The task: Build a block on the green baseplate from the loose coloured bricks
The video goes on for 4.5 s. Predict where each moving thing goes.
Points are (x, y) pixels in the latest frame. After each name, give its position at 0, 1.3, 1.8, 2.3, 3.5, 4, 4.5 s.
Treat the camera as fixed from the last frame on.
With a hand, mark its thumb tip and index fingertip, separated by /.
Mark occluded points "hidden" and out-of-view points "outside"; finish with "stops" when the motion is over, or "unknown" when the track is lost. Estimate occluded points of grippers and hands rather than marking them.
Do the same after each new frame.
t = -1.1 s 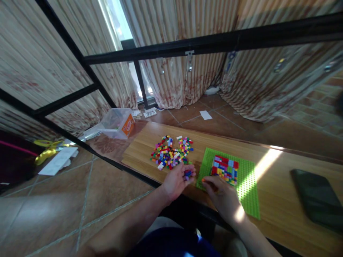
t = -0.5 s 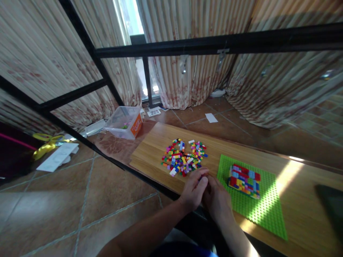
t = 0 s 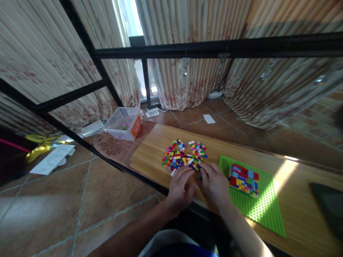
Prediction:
small white brick: hidden (188, 170) (192, 178) (195, 183) stops
left hand: (195, 185)/(197, 173) (190, 173)/(188, 170) (190, 179)/(189, 181) (192, 184)/(192, 185) stops
right hand: (201, 170)/(197, 166) (192, 169)/(189, 168) (196, 171)/(192, 173) (255, 175)/(253, 173) (244, 169)/(244, 167) (245, 168)/(244, 168) (242, 168)/(242, 168)

